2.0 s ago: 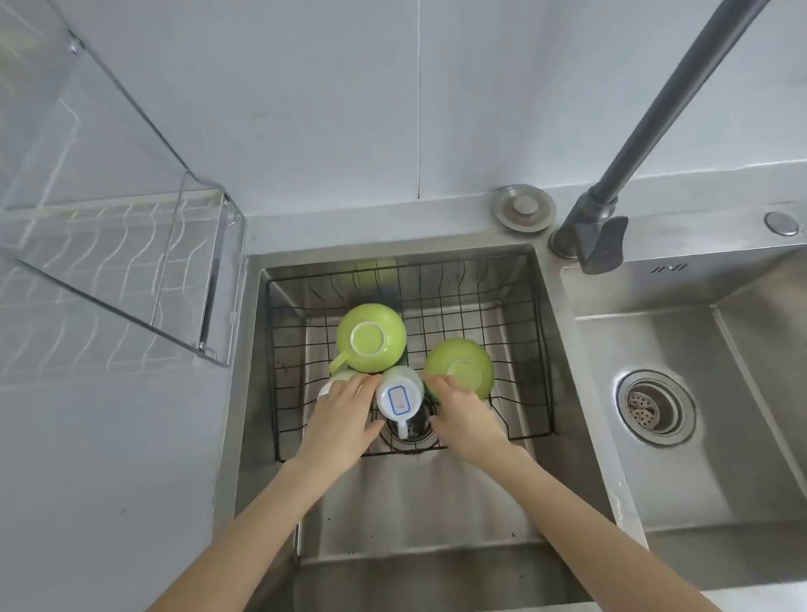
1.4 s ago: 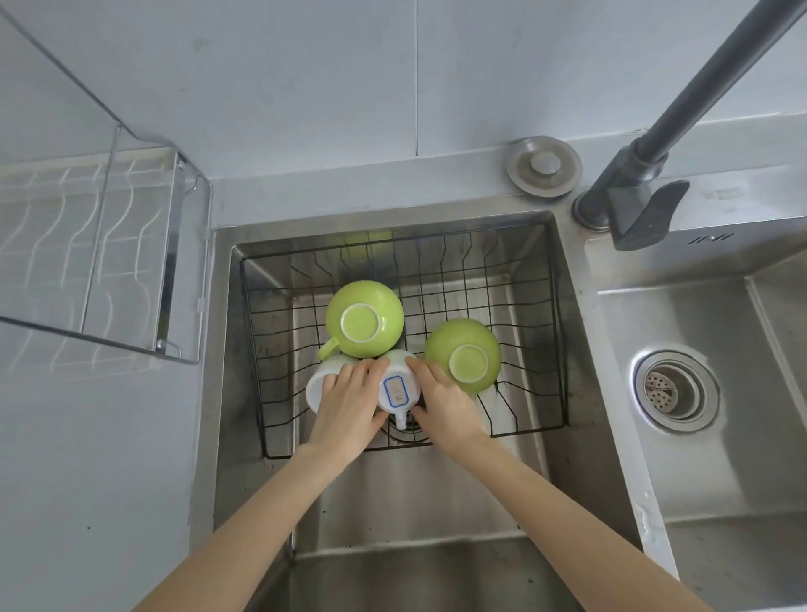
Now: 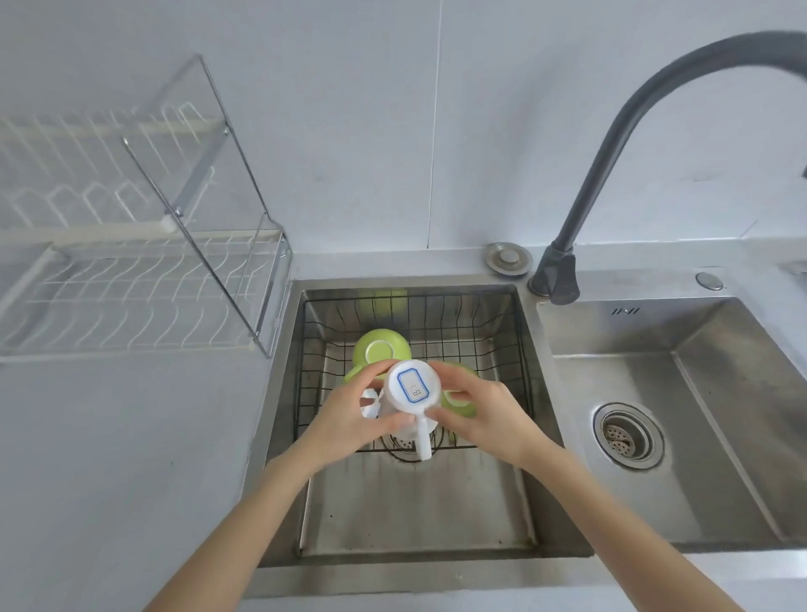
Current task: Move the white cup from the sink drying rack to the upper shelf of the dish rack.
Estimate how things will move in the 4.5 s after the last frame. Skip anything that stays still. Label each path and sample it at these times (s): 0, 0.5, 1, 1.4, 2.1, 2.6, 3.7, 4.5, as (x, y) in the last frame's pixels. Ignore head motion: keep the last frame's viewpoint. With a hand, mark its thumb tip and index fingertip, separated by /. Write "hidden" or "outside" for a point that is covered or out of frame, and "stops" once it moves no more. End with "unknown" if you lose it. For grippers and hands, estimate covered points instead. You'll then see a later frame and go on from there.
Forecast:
white mug with blue sticker: (411, 394) (318, 388) (74, 356) outside (9, 78) (142, 167) (145, 179) (145, 179)
left hand: (420, 419)/(411, 360) (299, 419)/(304, 343) outside/(40, 275) outside outside (108, 157)/(123, 125) (70, 135)/(89, 98) (89, 153)/(73, 29)
right hand: (426, 409)/(420, 363) (329, 406)/(330, 338) (103, 369)/(89, 285) outside outside (114, 160)/(138, 124) (92, 129)/(90, 79) (197, 176)/(168, 46)

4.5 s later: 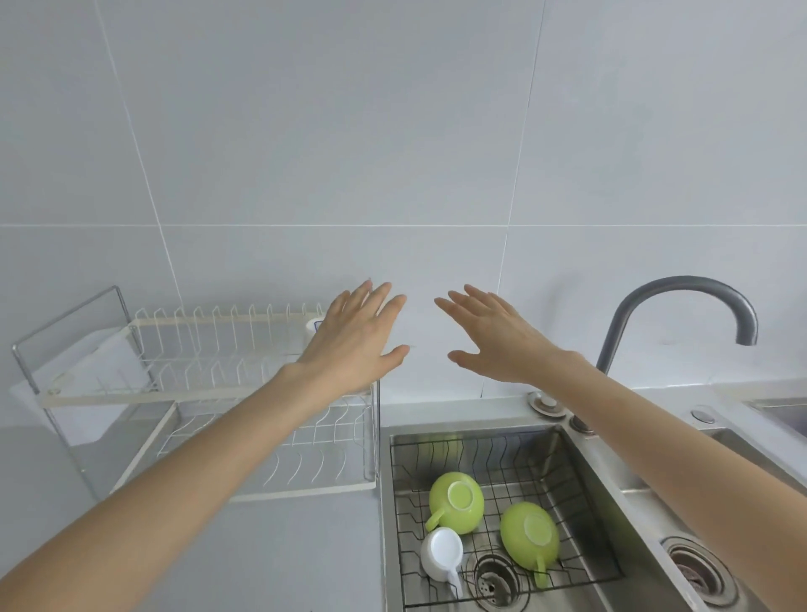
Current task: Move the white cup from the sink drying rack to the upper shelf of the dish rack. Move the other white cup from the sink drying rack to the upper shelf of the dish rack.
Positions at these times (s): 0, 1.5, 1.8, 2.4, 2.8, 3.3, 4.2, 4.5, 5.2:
plain white mug: (441, 554) (441, 554) (441, 554) (443, 555) (459, 542) (484, 508) (372, 448) (301, 433) (215, 321)
left hand: (411, 339)/(405, 286) (461, 551)/(446, 506) (450, 563)/(432, 520) (447, 560)/(430, 526) (465, 548)/(451, 510) (494, 526)/(477, 475) (361, 469)/(355, 403) (280, 454)/(286, 391) (201, 325)/(206, 280)
right hand: (448, 348)/(438, 290) (503, 541)/(476, 497) (483, 552)/(460, 516) (459, 563)/(446, 528) (472, 552)/(462, 515) (501, 527)/(482, 478) (376, 456)/(380, 396) (306, 440)/(322, 379) (213, 324)/(233, 276)

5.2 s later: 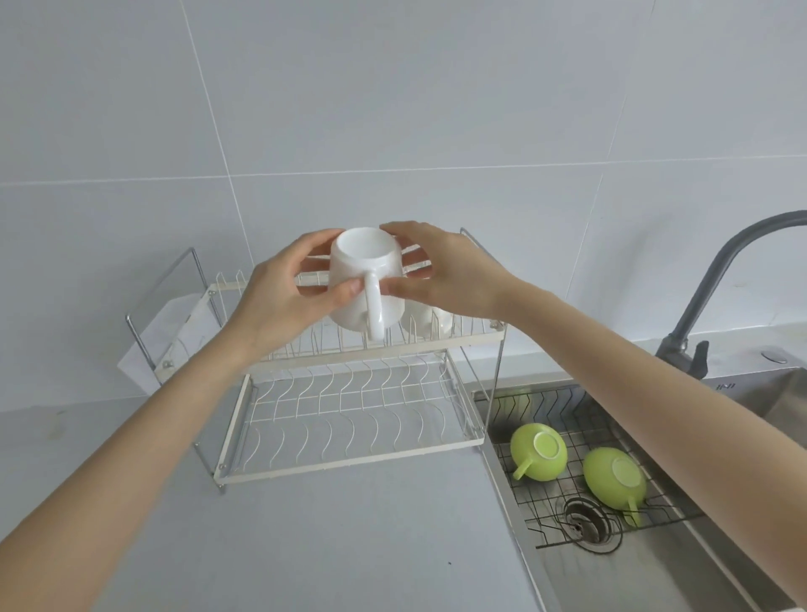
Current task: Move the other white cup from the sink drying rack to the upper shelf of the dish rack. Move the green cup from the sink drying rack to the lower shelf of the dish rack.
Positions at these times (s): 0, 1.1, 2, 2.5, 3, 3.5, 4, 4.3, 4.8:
plain white mug: (366, 278) (343, 308) (352, 312) stops
left hand: (365, 281)/(352, 230) (340, 310)/(336, 283) (340, 274)/(330, 238) (470, 262)/(453, 194) (610, 298)/(592, 237) (651, 359)/(625, 303) (647, 418)/(615, 373) (640, 450)/(606, 410) (626, 472)/(590, 456)
right hand: (371, 281)/(373, 225) (348, 311)/(351, 281) (378, 285)/(371, 235) (509, 285)/(506, 212) (647, 314)/(646, 242) (678, 369)/(665, 310) (663, 425)/(650, 377) (651, 457)/(639, 418) (632, 472)/(624, 447)

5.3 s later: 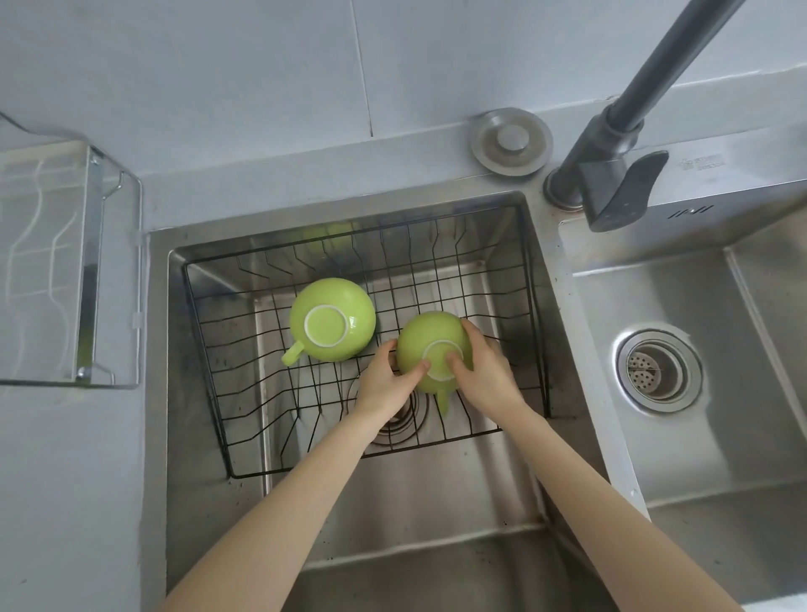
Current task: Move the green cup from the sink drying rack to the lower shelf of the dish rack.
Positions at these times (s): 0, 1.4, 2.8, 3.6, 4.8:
green cup: (434, 351) (185, 551) outside outside outside
left hand: (430, 360)/(401, 338) outside/(99, 550) outside outside outside
right hand: (449, 350)/(462, 314) (138, 607)/(186, 505) outside outside outside

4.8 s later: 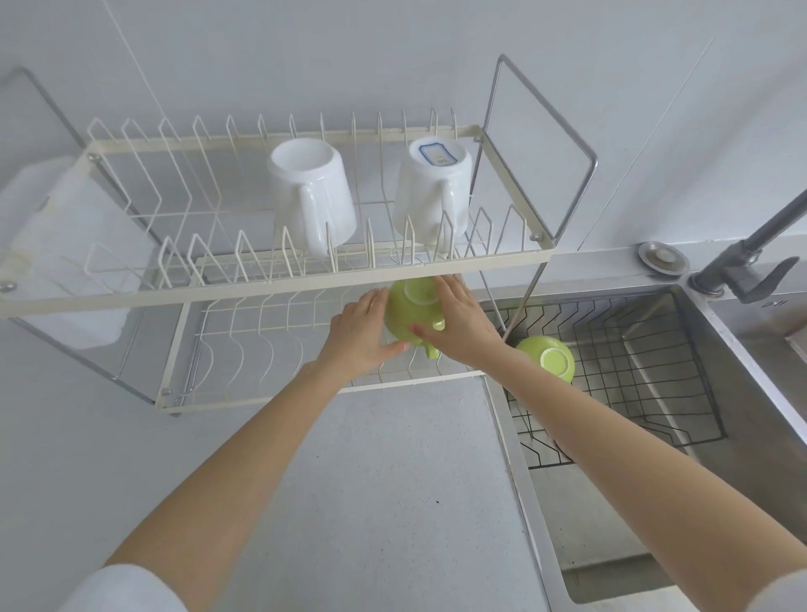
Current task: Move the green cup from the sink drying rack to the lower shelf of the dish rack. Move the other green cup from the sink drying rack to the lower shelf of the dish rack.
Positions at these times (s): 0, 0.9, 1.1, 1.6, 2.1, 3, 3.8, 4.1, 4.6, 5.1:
green cup: (546, 361) (546, 361) (546, 361) (546, 361) (546, 361) (551, 365) (604, 373) (620, 392) (543, 441) (432, 445)
left hand: (408, 339)/(384, 282) (544, 445)/(517, 373) (596, 445)/(567, 375) (619, 409)/(585, 351) (574, 373)/(539, 338) (554, 363)/(528, 343) (602, 385)/(567, 352) (613, 429)/(573, 361) (542, 486)/(500, 403) (432, 491)/(388, 410)
right hand: (408, 324)/(430, 273) (571, 440)/(575, 371) (620, 436)/(621, 370) (637, 416)/(632, 356) (589, 392)/(587, 362) (558, 371)/(558, 374) (624, 364)/(611, 366) (644, 377)/(627, 372) (547, 464)/(566, 387) (415, 481)/(463, 383)

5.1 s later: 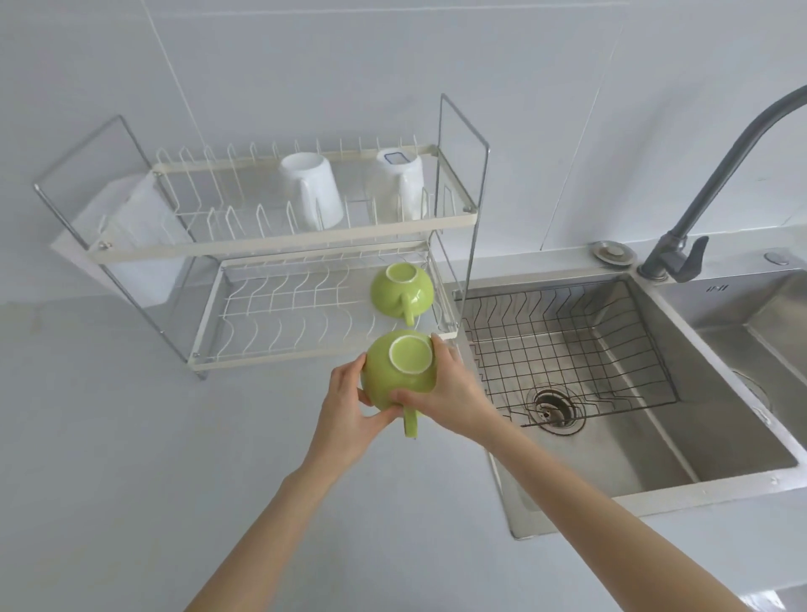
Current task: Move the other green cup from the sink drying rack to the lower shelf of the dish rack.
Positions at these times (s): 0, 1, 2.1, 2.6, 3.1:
green cup: (401, 371) (322, 301) (339, 302) (342, 308) (344, 307)
left hand: (401, 405)/(367, 348) (321, 318)/(300, 287) (345, 307)/(325, 275) (348, 314)/(326, 275) (349, 314)/(328, 275)
right hand: (386, 392)/(426, 327) (309, 311)/(338, 278) (382, 301)/(397, 264) (386, 308)/(403, 267) (387, 307)/(404, 267)

